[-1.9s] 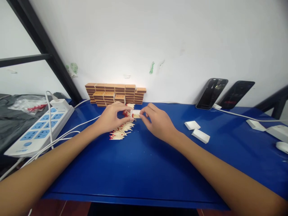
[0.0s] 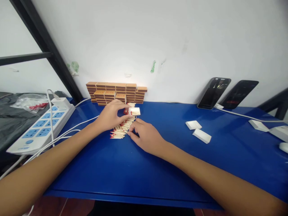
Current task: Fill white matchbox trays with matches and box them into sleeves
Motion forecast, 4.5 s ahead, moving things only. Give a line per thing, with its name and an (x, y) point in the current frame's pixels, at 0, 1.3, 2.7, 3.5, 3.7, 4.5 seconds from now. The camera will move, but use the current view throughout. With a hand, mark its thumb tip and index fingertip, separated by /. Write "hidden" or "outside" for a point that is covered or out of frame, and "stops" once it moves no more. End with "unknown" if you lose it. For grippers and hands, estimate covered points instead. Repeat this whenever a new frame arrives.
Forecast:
white matchbox tray: (135, 112) (139, 117) (136, 112) stops
left hand: (133, 116)/(131, 109) (138, 123)/(137, 113) (133, 116)/(132, 110) stops
right hand: (131, 132)/(131, 133) (143, 115)/(142, 117) (128, 133)/(128, 135) (126, 134)/(126, 136) (125, 133)/(126, 135) (121, 139)/(122, 141)

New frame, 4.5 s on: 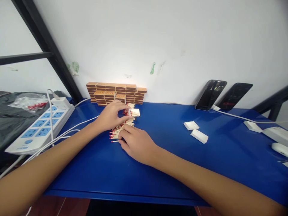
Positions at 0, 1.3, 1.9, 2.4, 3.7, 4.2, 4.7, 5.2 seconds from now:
white matchbox tray: (135, 112) (138, 117) (136, 113) stops
red-tipped matchstick: hidden hidden hidden hidden (117, 141) (117, 141) (116, 142) (138, 111)
left hand: (134, 118)/(132, 111) (137, 123)/(136, 117) (133, 117)/(133, 112) (135, 120)/(133, 112) (133, 118)/(133, 111) (136, 119)/(135, 113) (135, 118)/(133, 110) (135, 119)/(134, 112)
right hand: (121, 139)/(122, 141) (143, 116)/(143, 117) (129, 129)/(129, 130) (123, 139)/(123, 141) (131, 128)/(131, 129) (140, 114)/(140, 116) (121, 140)/(122, 141) (144, 111)/(144, 113)

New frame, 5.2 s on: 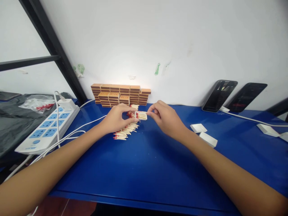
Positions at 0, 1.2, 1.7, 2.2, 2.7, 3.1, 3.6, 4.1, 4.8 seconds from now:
right hand: (148, 113)/(149, 114) (124, 139)/(124, 142) (133, 131)/(134, 132) (147, 115)/(147, 116) (123, 141)/(122, 139) (123, 142)/(124, 142) (129, 140)/(131, 140) (124, 145)/(125, 144) (126, 144)/(128, 144)

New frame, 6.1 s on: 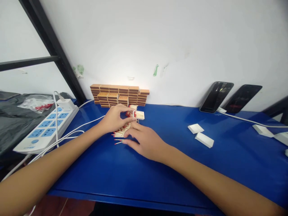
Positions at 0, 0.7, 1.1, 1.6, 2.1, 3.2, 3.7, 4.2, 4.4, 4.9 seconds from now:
small bunch of red-tipped matches: (119, 143) (120, 147) (122, 145) (141, 116) hidden hidden hidden hidden hidden hidden
red-tipped matchstick: hidden hidden hidden hidden hidden (120, 144) (141, 115) hidden hidden hidden
right hand: (125, 140)/(126, 139) (124, 145)/(126, 146) (126, 141)/(127, 143) (146, 116)/(145, 117) (123, 142)/(123, 139) (126, 141)/(127, 142) (147, 115)/(147, 116) (136, 125)/(137, 126) (125, 141)/(126, 139) (122, 141)/(121, 140)

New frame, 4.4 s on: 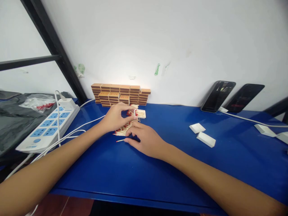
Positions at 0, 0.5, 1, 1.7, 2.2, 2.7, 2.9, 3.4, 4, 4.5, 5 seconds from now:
red-tipped matchstick: (121, 140) (121, 140) (120, 141) (135, 125) (144, 115) hidden hidden hidden hidden hidden hidden
right hand: (127, 140)/(128, 138) (124, 140)/(123, 139) (123, 141)/(120, 140) (134, 128)/(136, 130) (148, 115)/(148, 116) (147, 114)/(148, 116) (139, 123)/(139, 124) (132, 132)/(133, 134) (148, 114)/(148, 115) (143, 119)/(142, 121) (135, 130)/(135, 130)

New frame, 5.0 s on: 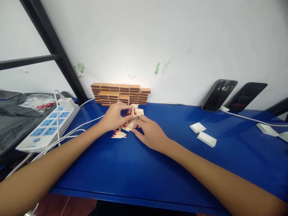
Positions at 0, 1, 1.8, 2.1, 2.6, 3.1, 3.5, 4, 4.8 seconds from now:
red-tipped matchstick: hidden hidden hidden (134, 131) (142, 112) hidden hidden hidden hidden
red-tipped matchstick: hidden hidden hidden hidden hidden hidden (130, 132) (134, 133) (137, 123)
right hand: (134, 130)/(135, 130) (138, 129)/(138, 130) (141, 127)/(140, 128) (139, 129)/(140, 130) (148, 115)/(147, 116) (134, 130)/(134, 131) (136, 131)/(135, 132) (141, 131)/(141, 134) (142, 123)/(142, 125)

